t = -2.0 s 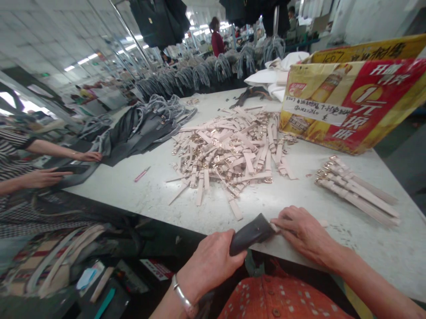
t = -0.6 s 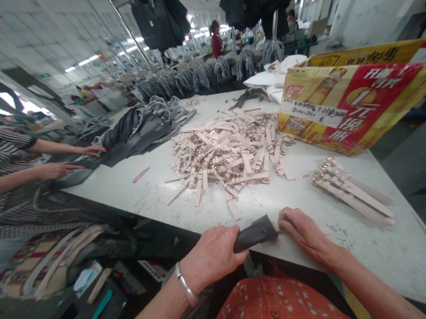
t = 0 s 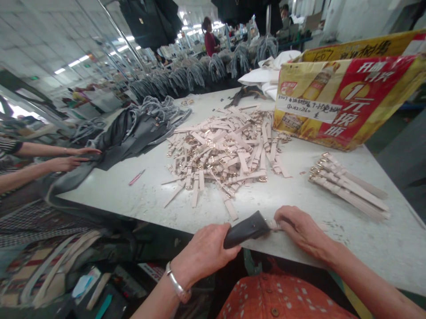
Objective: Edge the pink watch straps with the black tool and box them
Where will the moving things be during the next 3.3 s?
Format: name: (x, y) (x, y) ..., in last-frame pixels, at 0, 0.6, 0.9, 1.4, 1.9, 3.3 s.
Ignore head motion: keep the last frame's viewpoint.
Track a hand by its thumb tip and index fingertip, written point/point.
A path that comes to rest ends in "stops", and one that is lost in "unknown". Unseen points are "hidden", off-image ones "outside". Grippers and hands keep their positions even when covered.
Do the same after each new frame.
black handheld trimming tool: (245, 230) (247, 225) (246, 228) (256, 232) (267, 228) (244, 215)
pink strap with gold buckle: (277, 226) (278, 227) (278, 229) (283, 222) (287, 217) (285, 221)
left hand: (238, 246)/(232, 244) (240, 243)/(234, 241) (238, 244)/(232, 243) (244, 248)/(239, 242) (258, 242)/(250, 238) (238, 231)/(230, 229)
right hand: (283, 223)/(280, 227) (280, 229)/(276, 231) (283, 226)/(280, 232) (282, 220)/(282, 225) (284, 214)/(285, 220) (295, 225)/(277, 198)

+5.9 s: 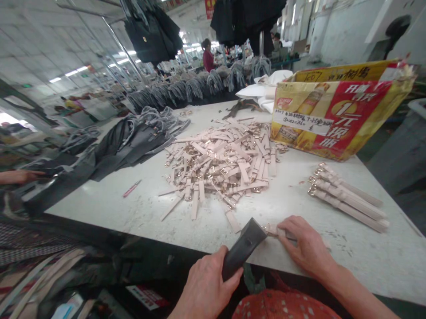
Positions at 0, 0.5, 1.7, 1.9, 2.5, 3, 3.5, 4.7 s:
black handheld trimming tool: (242, 249) (255, 243) (223, 247) (223, 253) (244, 253) (243, 254) (245, 253) (264, 245)
pink strap with gold buckle: (283, 234) (283, 235) (266, 228) (273, 241) (282, 242) (286, 239) (288, 240) (290, 237)
left hand: (235, 269)/(229, 269) (246, 260)/(239, 254) (217, 270)/(209, 277) (216, 277)/(209, 280) (233, 271)/(228, 269) (233, 273)/(227, 269) (234, 273)/(228, 270) (255, 260)/(247, 258)
right hand: (282, 235)/(278, 232) (281, 237)/(275, 238) (263, 232)/(260, 228) (272, 241)/(268, 241) (276, 244)/(271, 247) (273, 233)/(273, 238) (274, 228)/(275, 233) (287, 243)/(279, 226)

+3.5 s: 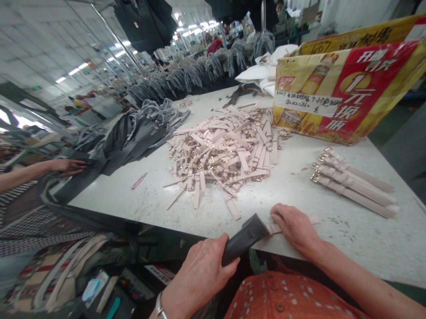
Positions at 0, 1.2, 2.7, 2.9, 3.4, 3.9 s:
black handheld trimming tool: (244, 239) (261, 231) (251, 246) (257, 243) (246, 248) (252, 237)
pink strap with gold buckle: (286, 227) (288, 225) (282, 238) (285, 238) (280, 239) (280, 240)
left hand: (232, 257)/(227, 254) (252, 245)/(245, 243) (239, 267)/(232, 261) (249, 265)/(241, 263) (234, 267)/(231, 266) (243, 257)/(238, 258)
right hand: (274, 215)/(275, 220) (286, 229)/(278, 214) (286, 236)/(285, 243) (289, 237)/(288, 244) (288, 237)/(288, 245) (288, 235)/(288, 241)

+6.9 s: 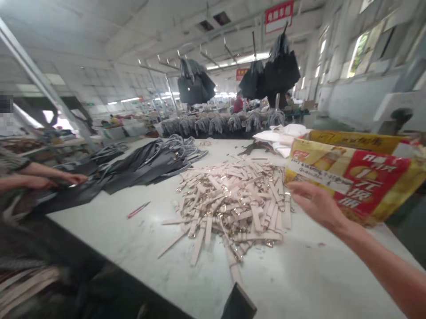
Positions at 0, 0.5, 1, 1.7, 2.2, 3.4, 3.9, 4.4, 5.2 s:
black handheld trimming tool: hidden hidden outside (249, 316) (259, 311) outside outside outside outside
pink strap with gold buckle: (234, 269) (236, 263) (283, 305) (286, 305) (287, 302) (281, 318) (284, 318) (288, 317) outside
right hand: (294, 196)/(289, 191) (243, 281)/(236, 262) outside/(291, 305) (290, 314)/(282, 305) (283, 309)/(277, 304) outside outside outside/(279, 308) outside/(279, 281)

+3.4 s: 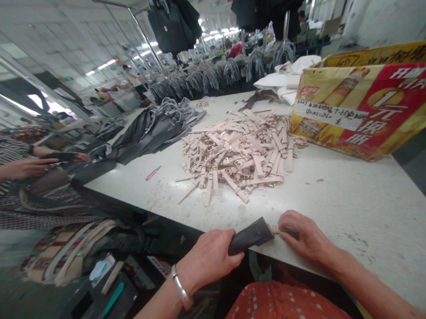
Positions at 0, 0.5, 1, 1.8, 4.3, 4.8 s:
black handheld trimming tool: (249, 237) (251, 234) (250, 234) (258, 237) hidden hidden
pink strap with gold buckle: (278, 230) (280, 231) (286, 230) (293, 231) hidden hidden
left hand: (240, 253)/(234, 251) (239, 250)/(233, 248) (240, 253)/(234, 249) (248, 250)/(243, 246) unknown
right hand: (285, 233)/(283, 235) (286, 234)/(278, 232) (285, 234)/(276, 225) (289, 233)/(277, 208) unknown

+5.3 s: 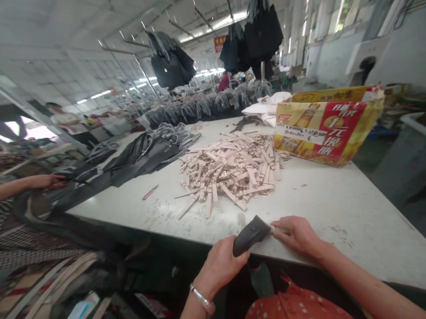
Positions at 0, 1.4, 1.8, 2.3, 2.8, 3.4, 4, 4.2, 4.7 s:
black handheld trimming tool: (250, 236) (236, 249) (237, 252) (245, 247) (249, 241) (249, 244) (250, 245) (251, 245) (253, 239)
pink strap with gold buckle: (280, 230) (332, 197) stops
pink strap with gold buckle: (258, 190) (253, 193) (278, 227) (281, 229) (283, 227) (282, 225) (283, 223) (282, 224) (280, 227)
left hand: (246, 254)/(240, 252) (230, 270)/(224, 259) (233, 270)/(228, 265) (237, 264)/(233, 263) (239, 256)/(236, 256) (243, 261)/(237, 260) (243, 263)/(238, 259) (243, 263)/(238, 258) (246, 256)/(240, 255)
right hand: (277, 235)/(271, 229) (250, 196)/(246, 192) (269, 226)/(267, 228) (276, 234)/(272, 234) (276, 233)/(272, 231) (273, 232)/(270, 234) (270, 230)/(274, 238) (273, 225)/(266, 221) (281, 231)/(271, 227)

